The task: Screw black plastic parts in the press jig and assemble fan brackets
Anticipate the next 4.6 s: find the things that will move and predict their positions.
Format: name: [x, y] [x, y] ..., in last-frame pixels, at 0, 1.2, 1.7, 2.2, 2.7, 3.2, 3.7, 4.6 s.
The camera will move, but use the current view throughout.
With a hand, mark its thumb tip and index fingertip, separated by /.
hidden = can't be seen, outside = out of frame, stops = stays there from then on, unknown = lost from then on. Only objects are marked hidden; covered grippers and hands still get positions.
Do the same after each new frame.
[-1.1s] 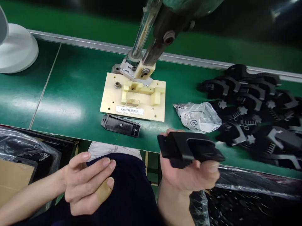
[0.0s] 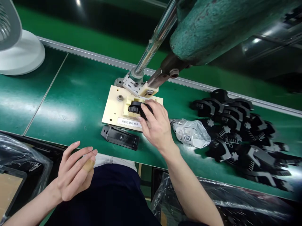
small metal fastener: hidden hidden hidden [193, 152] [120, 166] [120, 168] [128, 138] [140, 96]
left hand: [89, 158]/[96, 161] [86, 136]/[90, 132] unknown
right hand: [138, 116]/[138, 103] [207, 134]/[204, 133] [210, 139]/[208, 137] [193, 150]/[195, 151] [123, 164]/[122, 164] [121, 165]/[121, 169] [143, 112]/[139, 112] [143, 97]/[137, 96]

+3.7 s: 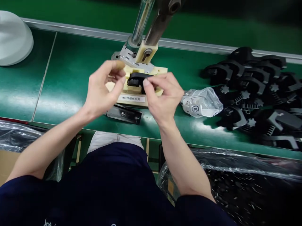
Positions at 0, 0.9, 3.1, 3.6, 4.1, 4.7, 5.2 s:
curved black plastic bracket: [142, 79] [142, 79] [142, 79] [142, 79] [142, 79] [138, 118] [131, 132]
round black knob: [134, 82] [134, 82] [134, 82] [134, 82] [134, 82] [126, 116] [124, 140]
small metal fastener: [131, 109] [141, 64] hidden hidden hidden hidden hidden
left hand: [129, 79]/[128, 71] [147, 64]/[144, 31] [133, 69]/[139, 39] [93, 63]/[83, 27] [81, 103]/[80, 94] [97, 133]/[92, 117] [120, 139]/[116, 114]
right hand: [145, 80]/[141, 82] [144, 65]/[138, 67] unknown

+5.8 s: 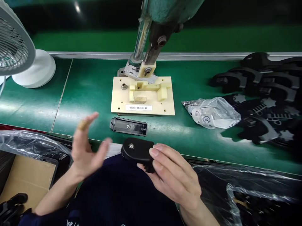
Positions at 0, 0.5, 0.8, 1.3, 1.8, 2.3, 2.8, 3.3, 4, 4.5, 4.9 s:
curved black plastic bracket: [139, 153] [171, 142] [180, 152] [163, 152] [127, 176] [127, 182] [116, 168] [113, 170] [117, 173] [116, 170] [113, 168]
long black Bosch housing: [129, 126] [127, 127] [104, 141] [110, 188] [96, 175] [99, 174] [100, 175] [100, 176] [102, 177] [103, 178] [101, 180]
left hand: [106, 138]/[83, 113] [120, 132]/[114, 112] [95, 134]/[98, 111] [109, 159]/[115, 157] [97, 154]/[96, 158] [104, 159]/[99, 156] [104, 159]/[98, 156] [104, 157]/[99, 160] [105, 159]/[100, 157] [106, 160]/[101, 160] [104, 160]/[102, 164]
right hand: [144, 160]/[149, 161] [186, 143]/[170, 129] [208, 139]/[172, 137] [174, 144]/[162, 145] [130, 165]/[127, 164] [120, 190]/[126, 185] [113, 174]/[117, 175] [116, 176]/[117, 176] [115, 179]/[122, 179] [118, 175]/[122, 177] [121, 169]/[122, 174]

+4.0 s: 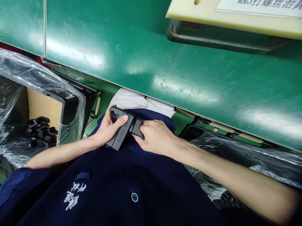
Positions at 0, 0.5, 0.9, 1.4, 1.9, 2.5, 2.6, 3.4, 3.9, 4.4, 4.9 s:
curved black plastic bracket: [137, 127] [136, 125] [133, 122] [134, 126] [140, 123] [137, 129] [138, 129] [133, 126] [130, 131] [132, 127] [135, 128]
long black Bosch housing: [120, 129] [121, 129] [118, 130] [119, 122] [117, 128] [117, 131] [117, 131] [118, 130] [118, 131] [119, 125] [120, 126]
left hand: [129, 113]/[120, 109] [129, 113]/[121, 112] [125, 112]/[120, 116] [125, 107]/[115, 100] [125, 114]/[118, 108] [124, 113]/[118, 114] [126, 116]/[118, 112] [125, 114]/[117, 114] [124, 114]/[115, 114] [128, 112]/[117, 107] [128, 114]/[118, 108]
right hand: [135, 133]/[142, 134] [140, 131]/[143, 133] [144, 126]/[144, 131] [134, 132]/[138, 132] [136, 124]/[137, 119] [135, 135]/[138, 129] [133, 133]/[135, 131] [143, 129]/[143, 133] [133, 136]/[137, 139] [140, 132]/[140, 134] [135, 133]/[137, 132]

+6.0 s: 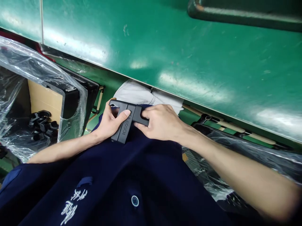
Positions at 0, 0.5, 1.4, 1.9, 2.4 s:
curved black plastic bracket: [140, 116] [142, 111] hidden hidden hidden
long black Bosch housing: [123, 122] [118, 119] [207, 141] hidden hidden
left hand: [131, 108]/[120, 103] [122, 102]/[112, 99] unknown
right hand: [134, 124]/[143, 123] [138, 131]/[134, 120] [209, 161]/[215, 97] unknown

